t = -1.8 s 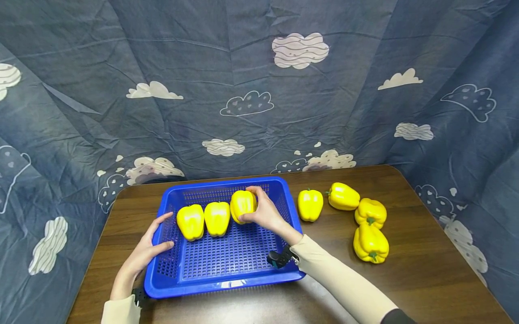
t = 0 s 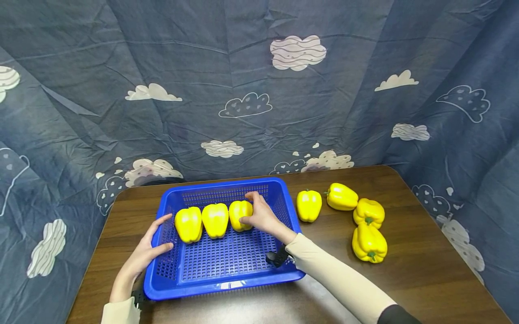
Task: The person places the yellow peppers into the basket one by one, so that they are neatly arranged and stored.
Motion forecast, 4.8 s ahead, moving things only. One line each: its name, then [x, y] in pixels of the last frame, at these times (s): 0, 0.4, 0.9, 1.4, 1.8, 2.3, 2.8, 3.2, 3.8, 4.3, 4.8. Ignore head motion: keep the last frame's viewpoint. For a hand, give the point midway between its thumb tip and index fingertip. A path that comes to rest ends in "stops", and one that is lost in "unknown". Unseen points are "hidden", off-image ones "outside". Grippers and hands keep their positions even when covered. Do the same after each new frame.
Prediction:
yellow bell pepper: [309, 206] [309, 206] [309, 206] [309, 206] [309, 206] [309, 206] [309, 206] [309, 206] [310, 205] [311, 202] [316, 195]
right hand: [251, 207] [256, 202] [270, 198] [297, 191] [312, 191] [320, 195] [320, 199] [319, 202] [318, 204] [320, 201] [326, 195]

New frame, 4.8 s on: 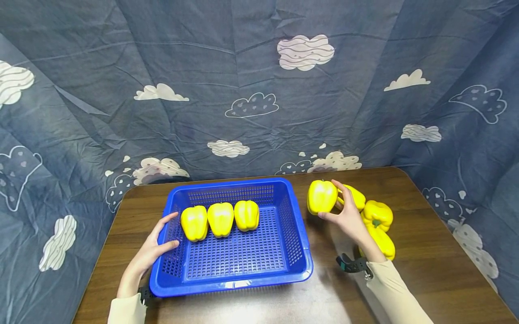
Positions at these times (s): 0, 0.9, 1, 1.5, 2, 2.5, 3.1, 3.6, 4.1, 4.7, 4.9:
yellow bell pepper: [322, 197] [302, 202] [299, 203] [271, 217] [245, 226] [219, 234] [200, 243] [192, 253] [190, 258] [187, 261] [186, 261]
right hand: [332, 196] [313, 201] [309, 202] [282, 215] [255, 223] [232, 231] [212, 239] [205, 248] [202, 254] [199, 257] [199, 258]

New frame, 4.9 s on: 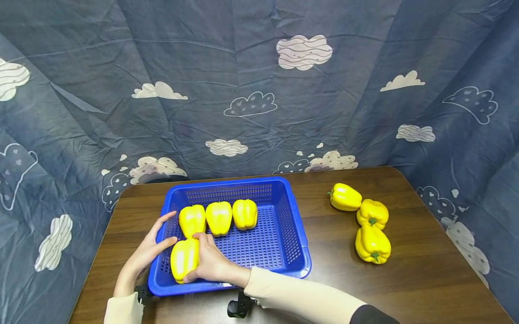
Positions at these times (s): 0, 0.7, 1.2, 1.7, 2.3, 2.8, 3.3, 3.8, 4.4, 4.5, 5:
yellow bell pepper: [373, 244] [373, 244] [373, 244] [373, 244] [373, 244] [373, 244] [373, 244] [373, 244] [366, 245] [360, 244] [357, 250]
right hand: [198, 257] [201, 255] [207, 249] [225, 239] [259, 226] [298, 218] [340, 217] [373, 227] [377, 238] [372, 238] [354, 234]

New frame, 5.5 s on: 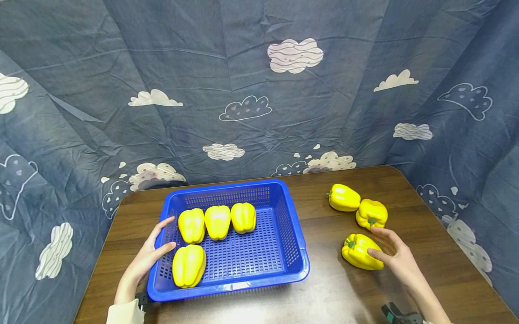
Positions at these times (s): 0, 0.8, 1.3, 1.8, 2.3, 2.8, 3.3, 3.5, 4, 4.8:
yellow bell pepper: [362, 252] [336, 246] [333, 248] [332, 245] [332, 237] [327, 230] [312, 229] [301, 232] [277, 240] [237, 251]
right hand: [375, 236] [348, 238] [343, 245] [342, 243] [342, 236] [337, 228] [323, 226] [313, 229] [288, 237] [250, 247]

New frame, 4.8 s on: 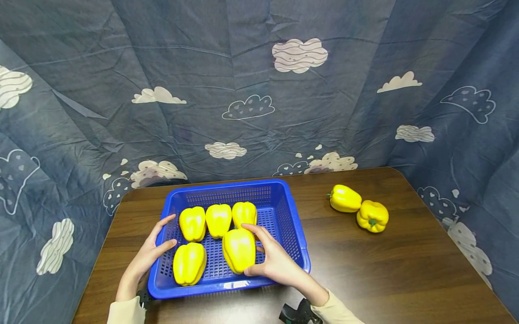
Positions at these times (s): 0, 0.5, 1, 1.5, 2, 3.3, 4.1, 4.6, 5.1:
yellow bell pepper: [239, 250] [224, 252] [221, 253] [218, 255] [218, 258] stops
right hand: [251, 247] [235, 247] [231, 249] [229, 252] [228, 256] [239, 246] [275, 228] [303, 220] [332, 214]

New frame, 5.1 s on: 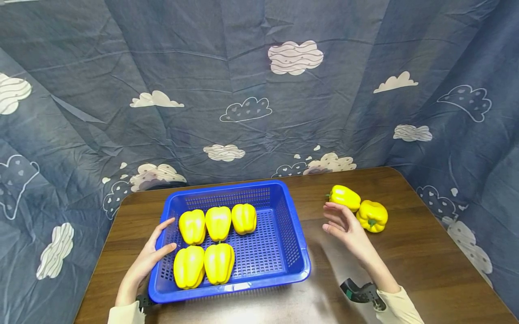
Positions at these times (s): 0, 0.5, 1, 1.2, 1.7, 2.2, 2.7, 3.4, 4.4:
yellow bell pepper: [372, 216] [372, 216] [370, 216] [371, 217] [364, 219] [349, 223] [343, 226] [337, 225] [335, 225]
right hand: [331, 214] [360, 209] [381, 209] [383, 209] [380, 216] [368, 224] [361, 224] [356, 227] [348, 226]

